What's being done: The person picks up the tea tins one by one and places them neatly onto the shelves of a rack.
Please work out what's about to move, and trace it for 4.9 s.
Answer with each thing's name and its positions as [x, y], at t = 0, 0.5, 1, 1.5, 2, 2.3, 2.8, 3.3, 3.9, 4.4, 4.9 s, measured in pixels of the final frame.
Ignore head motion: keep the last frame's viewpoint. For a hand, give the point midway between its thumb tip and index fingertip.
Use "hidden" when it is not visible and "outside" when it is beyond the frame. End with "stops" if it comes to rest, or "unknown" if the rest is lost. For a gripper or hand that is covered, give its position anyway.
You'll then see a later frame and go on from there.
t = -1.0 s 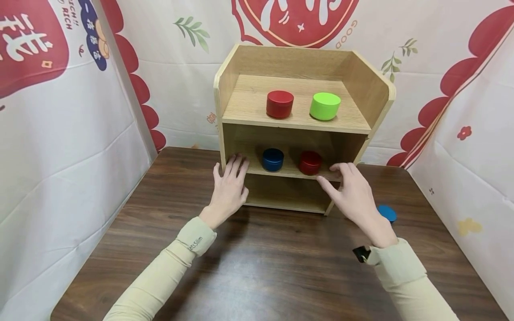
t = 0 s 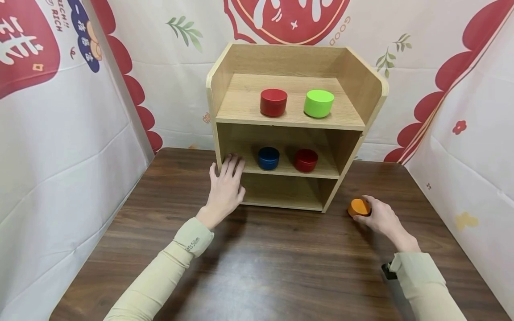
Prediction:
orange round tea tin: [359, 209] [358, 209] [354, 207] [342, 209] [322, 209] [312, 205] [295, 199] [279, 194] [263, 193] stops
right hand: [366, 207] [366, 208] [362, 205] [350, 210] [330, 210] [320, 206] [303, 200] [288, 194] [271, 192] stops

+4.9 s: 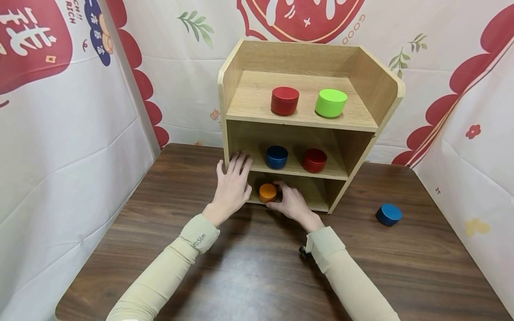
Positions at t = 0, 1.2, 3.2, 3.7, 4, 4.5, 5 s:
blue round tea tin: [389, 214] [389, 214] [372, 203] [355, 206] [345, 207] [325, 203] [309, 197]
right hand: [279, 193] [356, 208] [378, 202] [361, 205] [351, 207] [331, 203] [314, 196]

